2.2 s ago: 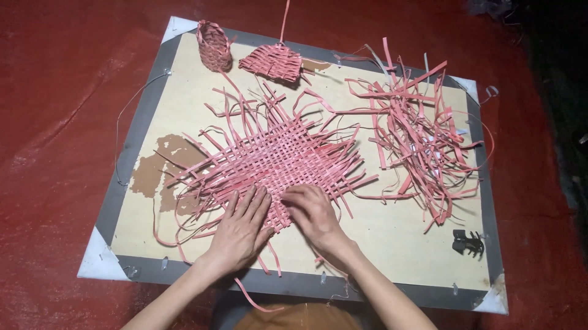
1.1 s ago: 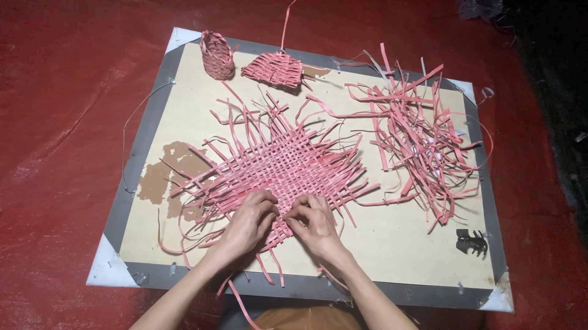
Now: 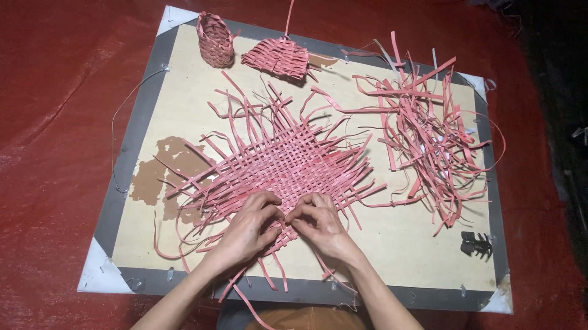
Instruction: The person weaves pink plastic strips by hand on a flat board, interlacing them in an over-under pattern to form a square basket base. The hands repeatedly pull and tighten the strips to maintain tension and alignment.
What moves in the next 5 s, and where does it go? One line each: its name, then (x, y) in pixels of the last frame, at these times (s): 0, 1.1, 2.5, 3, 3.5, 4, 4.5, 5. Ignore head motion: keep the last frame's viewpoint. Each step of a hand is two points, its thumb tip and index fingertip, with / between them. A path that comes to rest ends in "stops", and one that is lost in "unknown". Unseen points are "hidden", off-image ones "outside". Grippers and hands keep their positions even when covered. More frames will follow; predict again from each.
left hand: (278, 232)/(279, 222) (267, 224)/(276, 224) (284, 237)/(278, 215) (283, 234)/(274, 219) (284, 233)/(274, 223) (282, 229)/(278, 217) (274, 224)/(281, 213) (276, 224)/(280, 213)
right hand: (293, 225)/(290, 222) (287, 228)/(288, 219) (281, 232)/(284, 233) (280, 226)/(283, 232) (278, 217)/(283, 223) (281, 225)/(283, 225) (284, 229)/(282, 223) (278, 224)/(286, 226)

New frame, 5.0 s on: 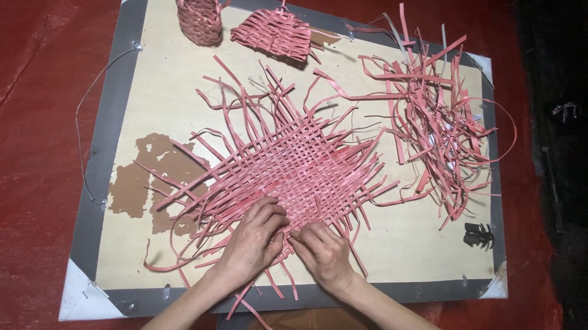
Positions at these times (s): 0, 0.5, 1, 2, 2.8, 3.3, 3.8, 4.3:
left hand: (285, 234)/(288, 222) (285, 234)/(288, 222) (284, 232)/(288, 223) (290, 231)/(288, 223) (293, 238)/(291, 230) stops
right hand: (289, 237)/(298, 239) (290, 242)/(293, 240) (292, 241)/(292, 235) (293, 241)/(295, 233) (300, 247)/(300, 236) (311, 249)/(305, 244) (300, 246)/(303, 244) (299, 241)/(298, 237)

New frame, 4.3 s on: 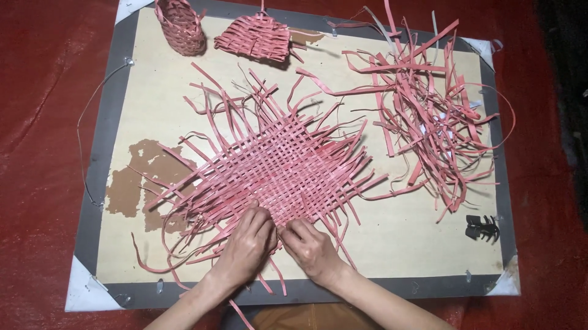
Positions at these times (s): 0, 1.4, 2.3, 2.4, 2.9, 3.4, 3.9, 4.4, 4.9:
left hand: (276, 229)/(275, 228) (270, 225)/(267, 222) (269, 222)/(268, 218) (269, 221)/(267, 217) (267, 221)/(265, 218) (266, 222)/(265, 219) (272, 228)/(270, 225) stops
right hand: (282, 234)/(281, 231) (284, 244)/(278, 227) (286, 242)/(278, 230) (294, 241)/(285, 226) (281, 246)/(284, 232) (285, 242)/(291, 247) (282, 237)/(290, 238) (282, 245)/(292, 243) (286, 241)/(294, 242)

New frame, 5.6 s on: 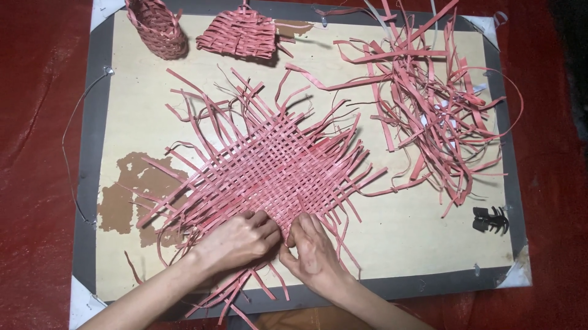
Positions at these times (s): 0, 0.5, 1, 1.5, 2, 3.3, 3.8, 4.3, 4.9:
pink woven square basket base with loose strip ends: (269, 178) (265, 181) (254, 182) (248, 179) (252, 179) (254, 177) (256, 180) (256, 179) (257, 176)
left hand: (265, 236)/(268, 236) (262, 233)/(267, 225) (259, 237)/(261, 227) (260, 237)/(260, 230) (260, 237)/(260, 223) (261, 234)/(263, 221) stops
right hand: (285, 245)/(293, 243) (282, 236)/(284, 232) (276, 235)/(280, 236) (272, 232)/(280, 232) (273, 237)/(286, 223) (267, 228)/(282, 207) (276, 240)/(284, 207) (276, 246)/(281, 223) (273, 241)/(284, 217)

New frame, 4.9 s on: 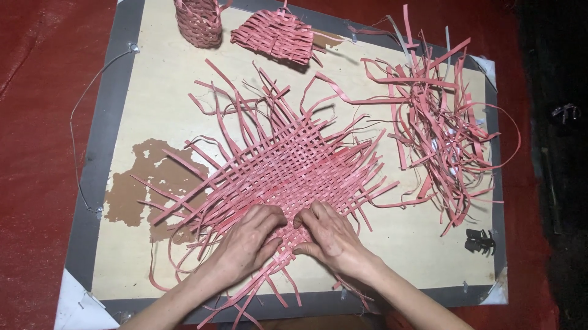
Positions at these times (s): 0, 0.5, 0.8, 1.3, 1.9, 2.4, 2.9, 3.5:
pink woven square basket base with loose strip ends: (286, 181) (287, 183) (289, 183) (297, 181) (299, 180) (297, 183) (297, 185) (299, 202)
left hand: (281, 238)/(284, 225) (283, 237)/(286, 229) (282, 232)/(280, 232) (282, 230)/(281, 224) (281, 230)/(282, 222) (279, 234)/(285, 223) (282, 228)/(281, 221) (282, 270)/(282, 256)
right hand: (292, 248)/(302, 225) (303, 248)/(300, 229) (303, 255)/(305, 226) (308, 250)/(308, 226) (311, 256)/(309, 225) (305, 253)/(309, 227) (316, 244)/(312, 222) (340, 245)/(338, 237)

